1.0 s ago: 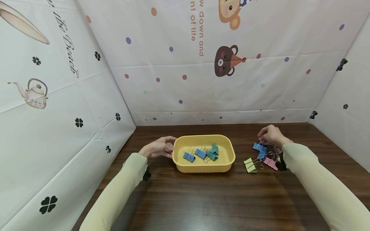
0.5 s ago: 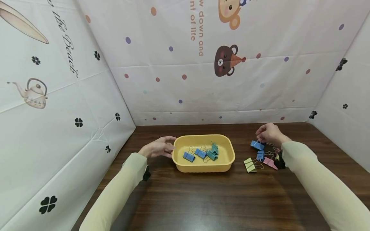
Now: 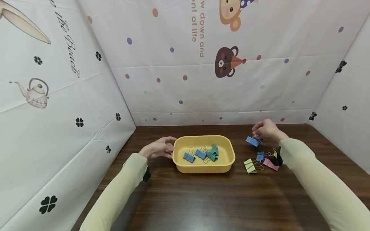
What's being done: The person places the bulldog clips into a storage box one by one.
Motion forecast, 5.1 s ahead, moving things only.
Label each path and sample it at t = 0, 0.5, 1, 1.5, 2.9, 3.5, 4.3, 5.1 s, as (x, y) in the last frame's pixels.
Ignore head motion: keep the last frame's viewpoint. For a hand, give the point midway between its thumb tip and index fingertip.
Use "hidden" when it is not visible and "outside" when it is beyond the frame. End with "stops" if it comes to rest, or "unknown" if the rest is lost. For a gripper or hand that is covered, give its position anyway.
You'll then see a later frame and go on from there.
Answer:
large blue bulldog clip: (252, 141) (249, 138) (242, 137) (233, 137) (209, 144) (203, 150) (201, 162) (201, 162)
right hand: (256, 132) (253, 129) (245, 128) (235, 127) (208, 134) (202, 140) (214, 132) (251, 132)

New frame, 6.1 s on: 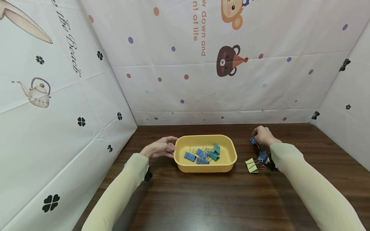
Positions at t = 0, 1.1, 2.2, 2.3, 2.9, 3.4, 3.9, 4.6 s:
blue bulldog clip: (253, 141) (244, 132) (227, 130) (225, 131) (215, 136) (208, 140) (202, 154) (202, 154)
right hand: (258, 137) (248, 128) (230, 126) (227, 127) (215, 133) (209, 137) (213, 136) (241, 149)

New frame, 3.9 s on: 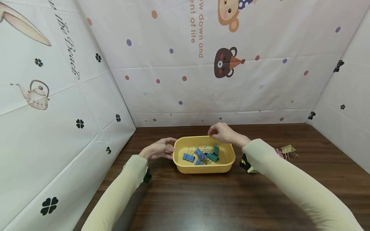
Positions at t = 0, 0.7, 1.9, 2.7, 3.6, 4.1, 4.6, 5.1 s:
pale yellow bulldog clip: (251, 170) (251, 170) (249, 166) (243, 154) (235, 140) (227, 137) (219, 136) (214, 138)
right hand: (212, 137) (239, 149) (255, 169) (248, 157) (239, 143) (230, 140) (221, 139) (216, 141)

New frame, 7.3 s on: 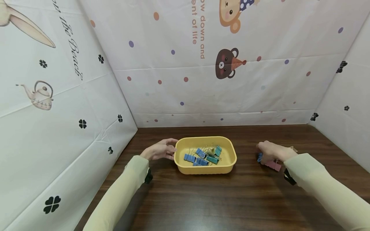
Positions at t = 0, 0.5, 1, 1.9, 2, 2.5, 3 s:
blue bulldog clip: (260, 157) (258, 155) (255, 149) (241, 139) (239, 138) (228, 136) (219, 135)
right hand: (262, 158) (260, 156) (256, 150) (242, 141) (240, 140) (227, 137) (218, 136)

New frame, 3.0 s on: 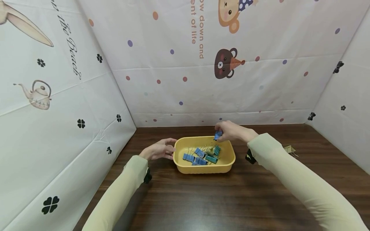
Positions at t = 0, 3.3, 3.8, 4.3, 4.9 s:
blue bulldog clip: (218, 135) (221, 148) stops

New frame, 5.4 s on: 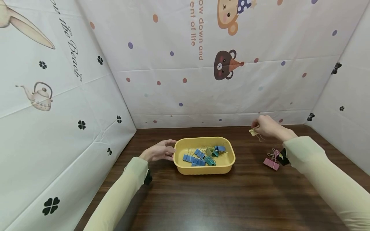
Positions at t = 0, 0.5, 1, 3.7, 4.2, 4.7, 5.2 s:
yellow bulldog clip: (254, 132) (238, 132) (224, 136) hidden hidden hidden hidden
small pink bulldog clip: (277, 154) hidden hidden (277, 154) (277, 154) (277, 152) (269, 145)
right hand: (256, 130) (240, 129) (225, 133) (278, 151) (280, 150) (280, 151) (271, 144)

